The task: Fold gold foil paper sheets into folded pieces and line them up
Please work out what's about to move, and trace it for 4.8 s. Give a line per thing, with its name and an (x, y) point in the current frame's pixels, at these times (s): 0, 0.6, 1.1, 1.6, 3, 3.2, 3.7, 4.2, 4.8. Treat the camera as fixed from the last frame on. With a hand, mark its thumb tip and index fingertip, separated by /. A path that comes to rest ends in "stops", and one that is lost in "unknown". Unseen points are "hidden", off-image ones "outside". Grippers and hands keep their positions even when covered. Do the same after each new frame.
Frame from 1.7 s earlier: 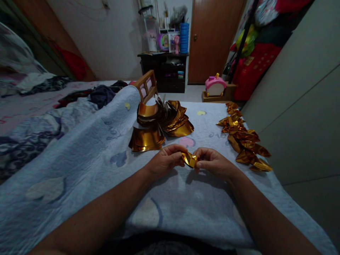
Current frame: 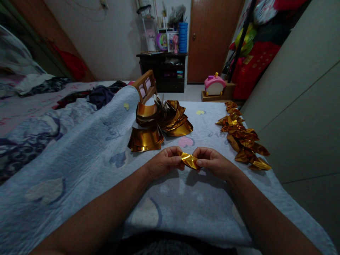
folded gold foil ingot: (189, 161) (189, 161) (188, 153) (188, 156) (188, 157) (188, 158) (188, 156) (189, 152) (188, 159)
left hand: (183, 160)/(183, 157) (185, 160)/(184, 160) (179, 154)/(178, 151) (181, 157)/(179, 153) (181, 159)/(180, 153) (182, 159)/(182, 156) (182, 158)/(180, 155) (183, 153)/(184, 145) (188, 155)/(190, 156)
right hand: (196, 163)/(194, 161) (192, 163)/(192, 162) (198, 157)/(197, 158) (198, 158)/(198, 158) (199, 159)/(198, 159) (199, 160)/(198, 159) (198, 158)/(198, 158) (197, 152)/(198, 146) (193, 158)/(191, 159)

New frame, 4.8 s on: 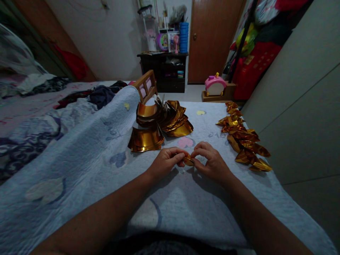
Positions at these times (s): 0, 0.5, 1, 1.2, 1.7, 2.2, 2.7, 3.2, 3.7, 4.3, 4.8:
folded gold foil ingot: (188, 160) (187, 160) (188, 156) (188, 156) stops
left hand: (188, 155)/(190, 157) (188, 156)/(188, 157) (188, 156)/(186, 151) (188, 157)/(186, 153) (189, 157)/(185, 158) (187, 155)/(183, 157) (181, 151)/(179, 152) stops

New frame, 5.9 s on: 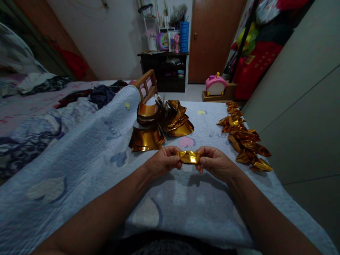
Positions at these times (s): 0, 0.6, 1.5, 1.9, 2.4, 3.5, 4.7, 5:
folded gold foil ingot: (189, 157) (189, 157) (190, 154) (193, 154) (202, 143) hidden hidden hidden
left hand: (181, 160)/(180, 156) (183, 161)/(181, 157) (183, 156)/(183, 155) (182, 158)/(189, 160) (180, 156)/(186, 144) (180, 158)/(186, 155) (160, 143)/(160, 128) (163, 142)/(163, 134)
right hand: (200, 161)/(198, 159) (199, 161)/(198, 159) (201, 150)/(197, 147) (198, 150)/(200, 151) (208, 146)/(210, 145) (221, 137)/(224, 128) (209, 140)/(210, 132) (211, 138)/(214, 129)

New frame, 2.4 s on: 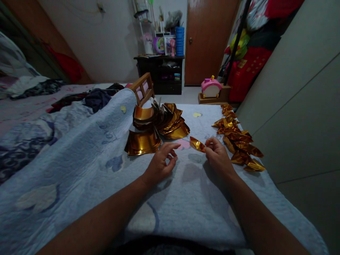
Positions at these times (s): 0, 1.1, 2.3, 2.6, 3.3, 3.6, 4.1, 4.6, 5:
gold foil sheet with white back: (142, 143) (142, 143) (142, 143) (142, 143) (142, 143) (139, 140) (139, 140) (142, 139) (152, 134)
left hand: (176, 158)/(182, 146) (176, 161)/(182, 157) (157, 146)/(156, 131) (159, 145)/(159, 137) (157, 142)/(159, 142) (156, 141)/(158, 145) (156, 139)/(156, 145) (154, 140)/(156, 144) (153, 141)/(153, 142)
right hand: (203, 148)/(205, 147) (215, 139)/(218, 130) (204, 142)/(205, 134) (206, 140)/(209, 131) (211, 137)/(215, 131) (213, 137)/(217, 132) (209, 139)/(213, 133) (205, 143)/(206, 137) (205, 143)/(205, 138)

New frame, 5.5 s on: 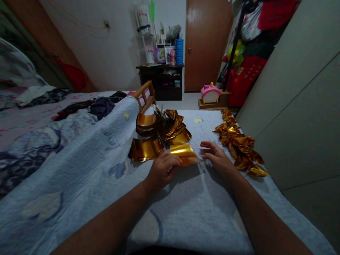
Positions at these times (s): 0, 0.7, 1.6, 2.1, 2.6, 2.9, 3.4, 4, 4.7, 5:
gold foil sheet with white back: (184, 154) (191, 154) (191, 163) (186, 172) (182, 168) (182, 166) (187, 169) (186, 169) (190, 167) (190, 167)
left hand: (178, 164)/(180, 168) (179, 173)/(183, 171) (179, 159)/(182, 151) (180, 160)/(174, 149) (177, 159)/(175, 149) (178, 162)/(176, 148) (184, 171)/(190, 158) (183, 166)/(183, 151) (185, 163)/(181, 159) (184, 161)/(182, 163)
right hand: (203, 155)/(201, 145) (202, 153)/(200, 145) (204, 161)/(204, 161) (198, 177)/(188, 167) (193, 184)/(178, 167) (194, 182)/(180, 172) (195, 172)/(191, 174) (192, 167)/(192, 164) (195, 162)/(198, 165) (195, 160)/(199, 165)

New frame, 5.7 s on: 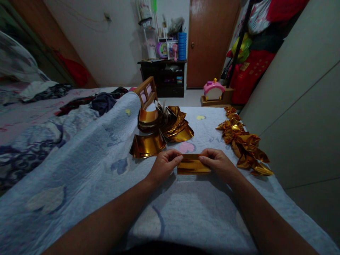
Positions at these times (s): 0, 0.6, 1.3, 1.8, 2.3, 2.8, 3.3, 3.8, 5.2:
gold foil sheet with white back: (192, 164) (192, 164) (192, 164) (192, 164) (191, 164) (190, 165) (188, 166) (190, 166) (186, 167)
left hand: (185, 157)/(183, 160) (184, 156)/(182, 160) (183, 156)/(181, 161) (183, 157)/(181, 160) (182, 156)/(181, 160) (181, 159)/(181, 163) (179, 160)/(181, 155) (184, 164)/(185, 167) (179, 175)/(185, 167)
right hand: (198, 158)/(203, 163) (198, 157)/(203, 162) (199, 156)/(203, 162) (200, 156)/(202, 162) (199, 155)/(201, 161) (198, 157)/(198, 162) (197, 159)/(198, 162) (198, 159)/(195, 160) (184, 171)/(192, 164)

